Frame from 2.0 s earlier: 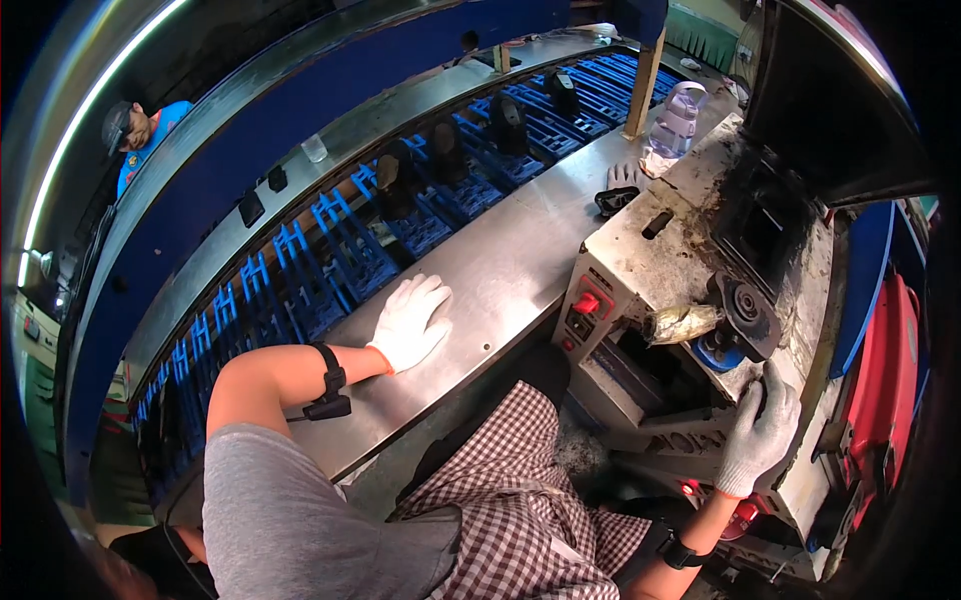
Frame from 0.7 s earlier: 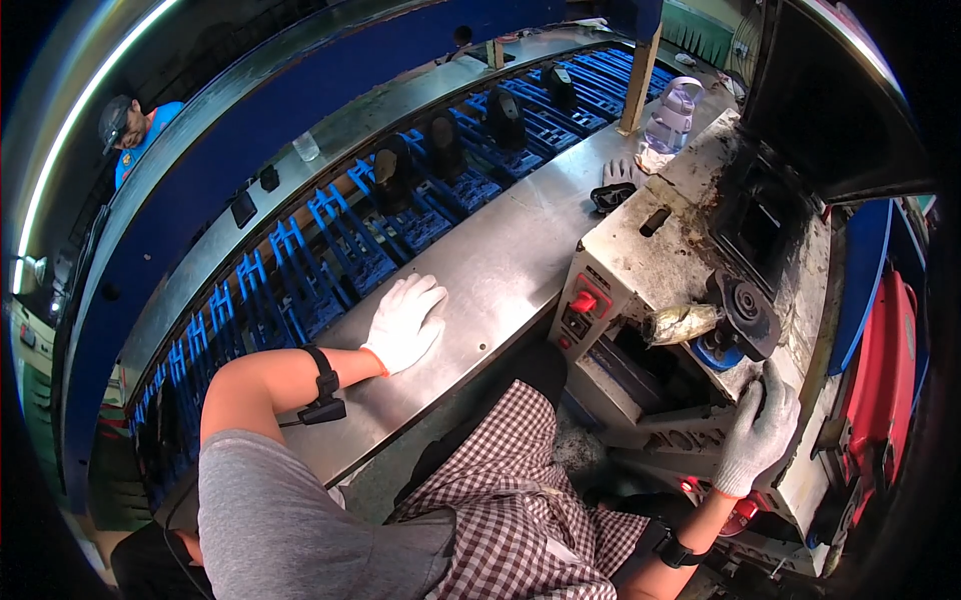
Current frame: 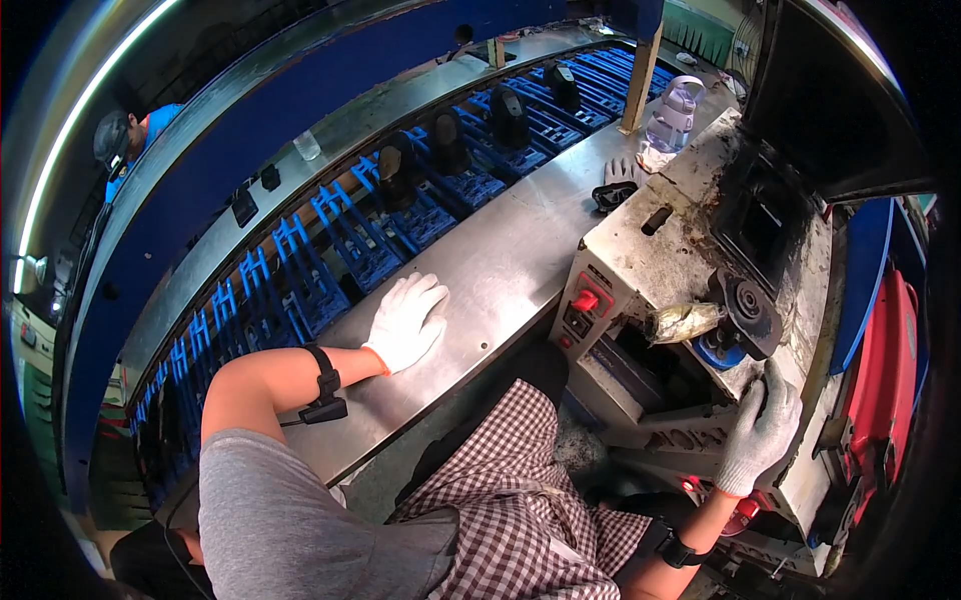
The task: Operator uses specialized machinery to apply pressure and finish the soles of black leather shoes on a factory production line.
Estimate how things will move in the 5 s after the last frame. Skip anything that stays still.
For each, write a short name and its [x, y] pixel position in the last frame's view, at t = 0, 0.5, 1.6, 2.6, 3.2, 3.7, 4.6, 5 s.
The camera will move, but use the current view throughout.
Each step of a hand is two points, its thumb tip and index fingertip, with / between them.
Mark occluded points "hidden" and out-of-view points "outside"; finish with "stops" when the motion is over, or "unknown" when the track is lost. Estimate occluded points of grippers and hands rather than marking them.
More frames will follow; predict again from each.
black leather shoe on a last: hidden hidden hidden hidden hidden hidden [271, 250] [290, 238]
left hand: [438, 321]/[443, 292] [437, 321]/[442, 293] [437, 322]/[442, 293] [442, 316]/[444, 298] [442, 313]/[442, 299] [444, 320]/[446, 298] [294, 218]/[287, 263] [292, 216]/[290, 261]

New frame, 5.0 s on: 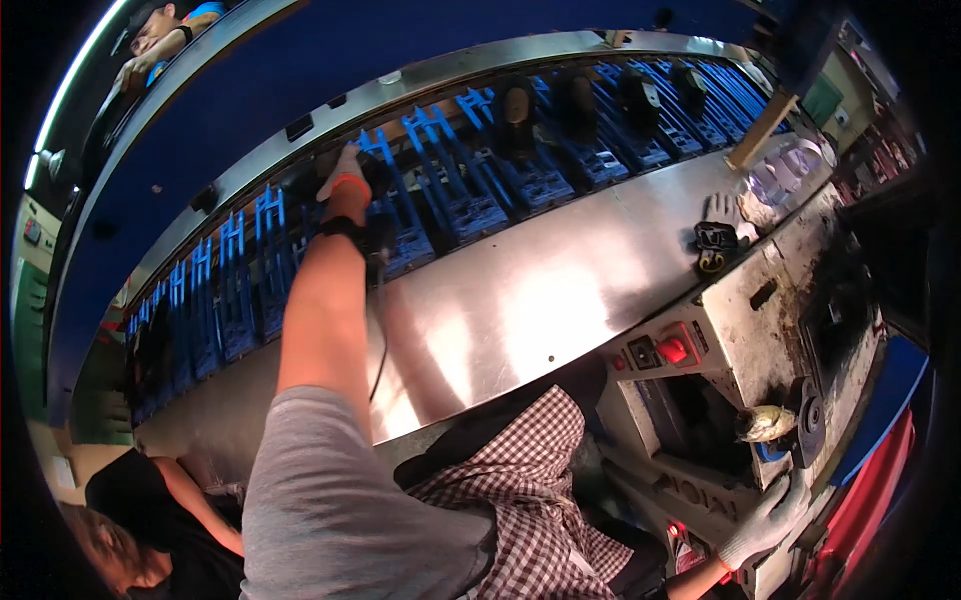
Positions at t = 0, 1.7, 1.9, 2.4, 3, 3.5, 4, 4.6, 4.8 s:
red press lid with black handle: [893, 217] [912, 255] [910, 243] [862, 303] [853, 313] [842, 296] stops
red press lid with black handle: [868, 495] [868, 495] [868, 495] [868, 495] [868, 495] [868, 495] [869, 516] hidden hidden
cam latch with tape-wrapped handle: [793, 421] [793, 421] [793, 421] [793, 421] [796, 443] [803, 426] stops
black leather shoe on a last: [336, 165] [855, 308] [875, 334] hidden hidden hidden hidden hidden hidden
black leather shoe on a last: hidden hidden hidden hidden hidden hidden hidden [860, 505] [856, 544]
right hand: [789, 477]/[798, 469] [839, 297]/[861, 300] [858, 391]/[881, 367] [716, 463]/[700, 419] [794, 481]/[780, 446] outside outside [855, 505]/[862, 503] unknown

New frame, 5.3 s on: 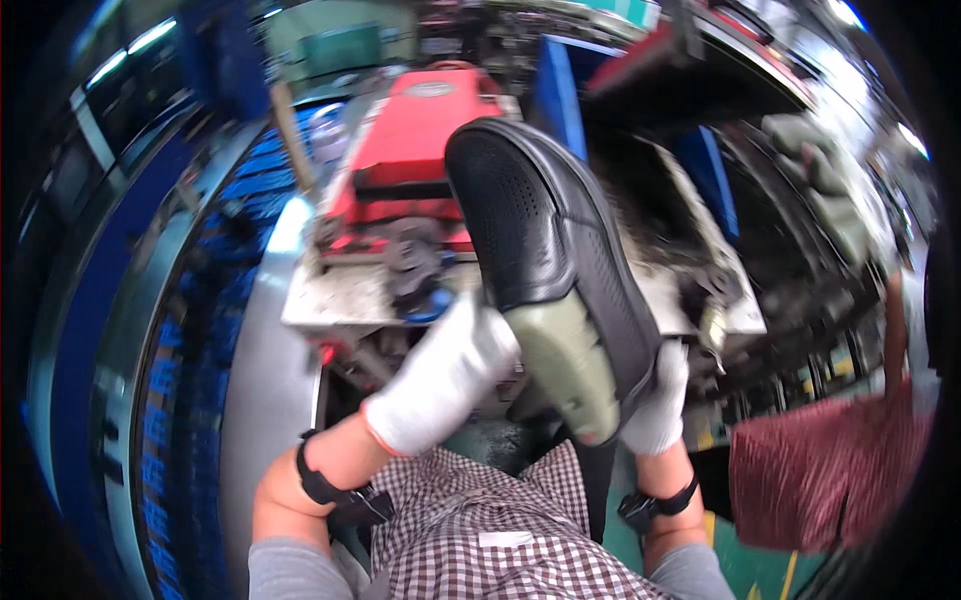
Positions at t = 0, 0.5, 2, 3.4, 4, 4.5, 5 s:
black leather shoe on a last: [553, 270] [198, 375] [150, 364] stops
left hand: [502, 317]/[504, 292] [232, 376]/[233, 373] [290, 401]/[275, 380] [285, 400]/[271, 383] [286, 402]/[273, 385] [291, 403]/[276, 382] [282, 399]/[269, 383]
right hand: [673, 339]/[603, 302] [522, 314]/[523, 280] [481, 279]/[471, 251] [485, 277]/[478, 251] [485, 277]/[480, 253] [487, 277]/[480, 253] [490, 271]/[484, 248]

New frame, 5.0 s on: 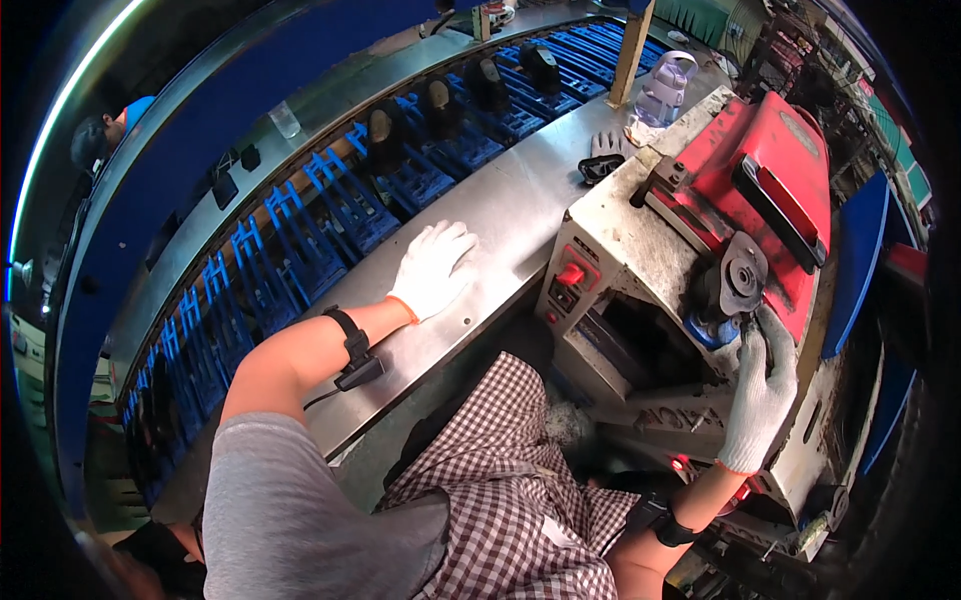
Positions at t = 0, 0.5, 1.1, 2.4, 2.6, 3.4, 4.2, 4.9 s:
red press lid with black handle: [904, 273] [904, 273] [904, 273] [904, 273] [904, 273] [904, 273] hidden [877, 373]
black leather shoe on a last: hidden hidden [215, 240] [214, 253] [315, 254] [881, 413] [877, 400] hidden
left hand: [469, 267]/[469, 243] [468, 269]/[469, 246] [468, 267]/[470, 246] [253, 230]/[251, 220] [303, 244]/[314, 237] [912, 366]/[913, 263] unknown
right hand: [758, 339]/[765, 314] [754, 340]/[761, 316] [753, 339]/[759, 318] [752, 343]/[752, 323] [738, 337]/[745, 313] [882, 442]/[892, 401] [867, 384]/[874, 376] [787, 528]/[808, 509]

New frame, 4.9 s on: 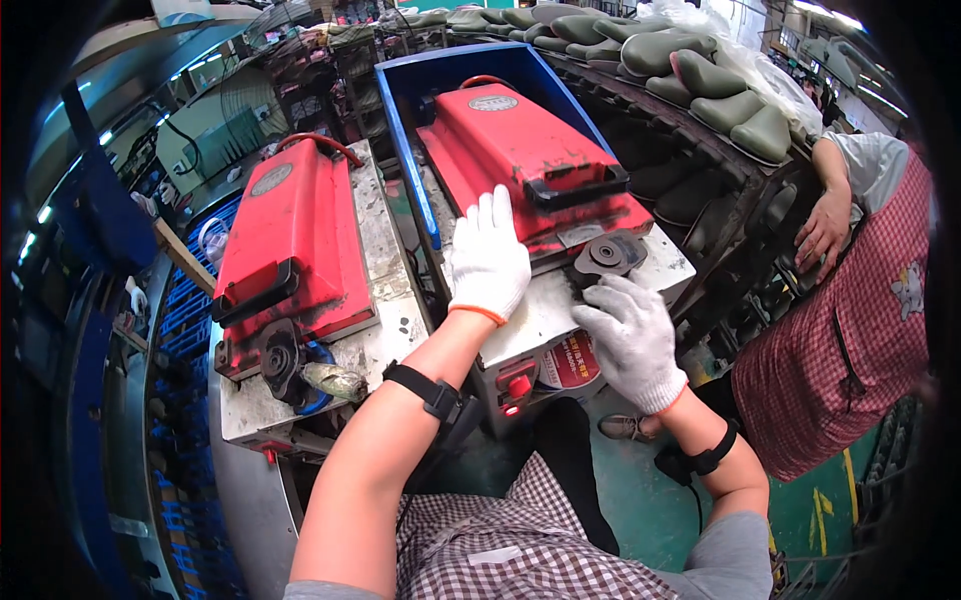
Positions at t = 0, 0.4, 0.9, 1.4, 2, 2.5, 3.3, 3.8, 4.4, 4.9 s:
red press lid with black handle: [288, 240] [288, 240] [293, 229] [279, 222] [287, 214] [291, 214] [285, 215] [285, 213] [280, 216] [279, 219]
left hand: [508, 240]/[493, 186] [507, 241]/[490, 191] [284, 277]/[280, 265] [333, 281]/[314, 266] [367, 242]/[353, 213] [365, 245]/[344, 211] [360, 248]/[342, 216] [360, 245]/[340, 212] [353, 251]/[332, 216] [350, 251]/[330, 215]
right hand: [600, 335]/[581, 311] [681, 234]/[679, 211] [362, 388]/[349, 346] [322, 359]/[310, 327] [342, 315]/[321, 286] [337, 320]/[322, 287] [338, 322]/[322, 286] [336, 320]/[323, 286] [330, 323]/[312, 289] [325, 329]/[319, 293]

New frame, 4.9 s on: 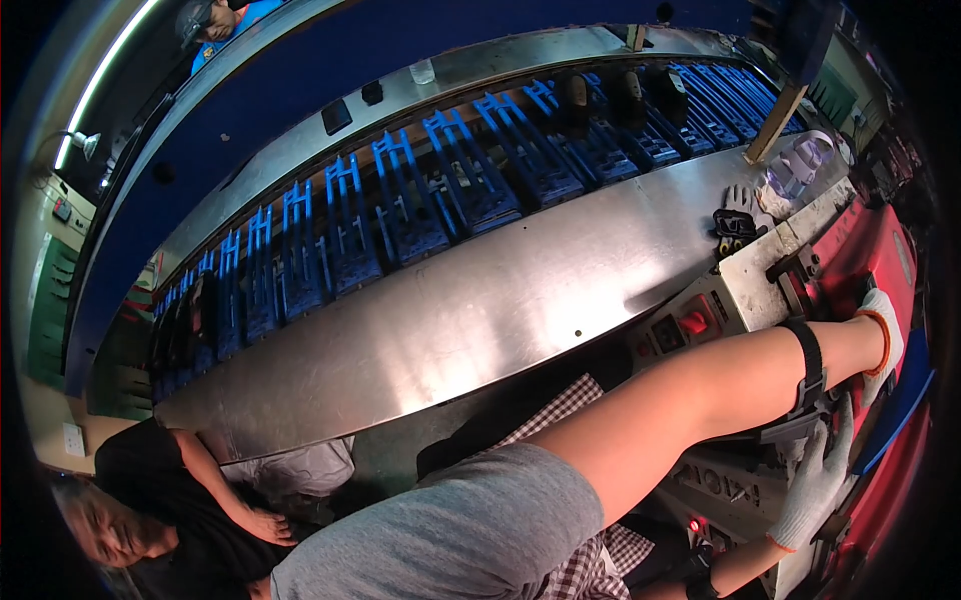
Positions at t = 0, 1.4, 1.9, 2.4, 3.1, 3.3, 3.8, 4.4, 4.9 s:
red press lid with black handle: [860, 270] [862, 270] [864, 269] [863, 266] [864, 266] [865, 267] [861, 267] [886, 295] [891, 318]
cam latch with tape-wrapped handle: hidden hidden hidden hidden hidden hidden [825, 423] [817, 402] [833, 393]
right hand: [825, 424]/[844, 399] [827, 430]/[850, 399] [828, 430]/[851, 402] [829, 429]/[849, 402] [831, 431]/[853, 402] [832, 431]/[853, 402] [829, 435]/[848, 405] [771, 434]/[817, 408] [779, 430]/[810, 382]

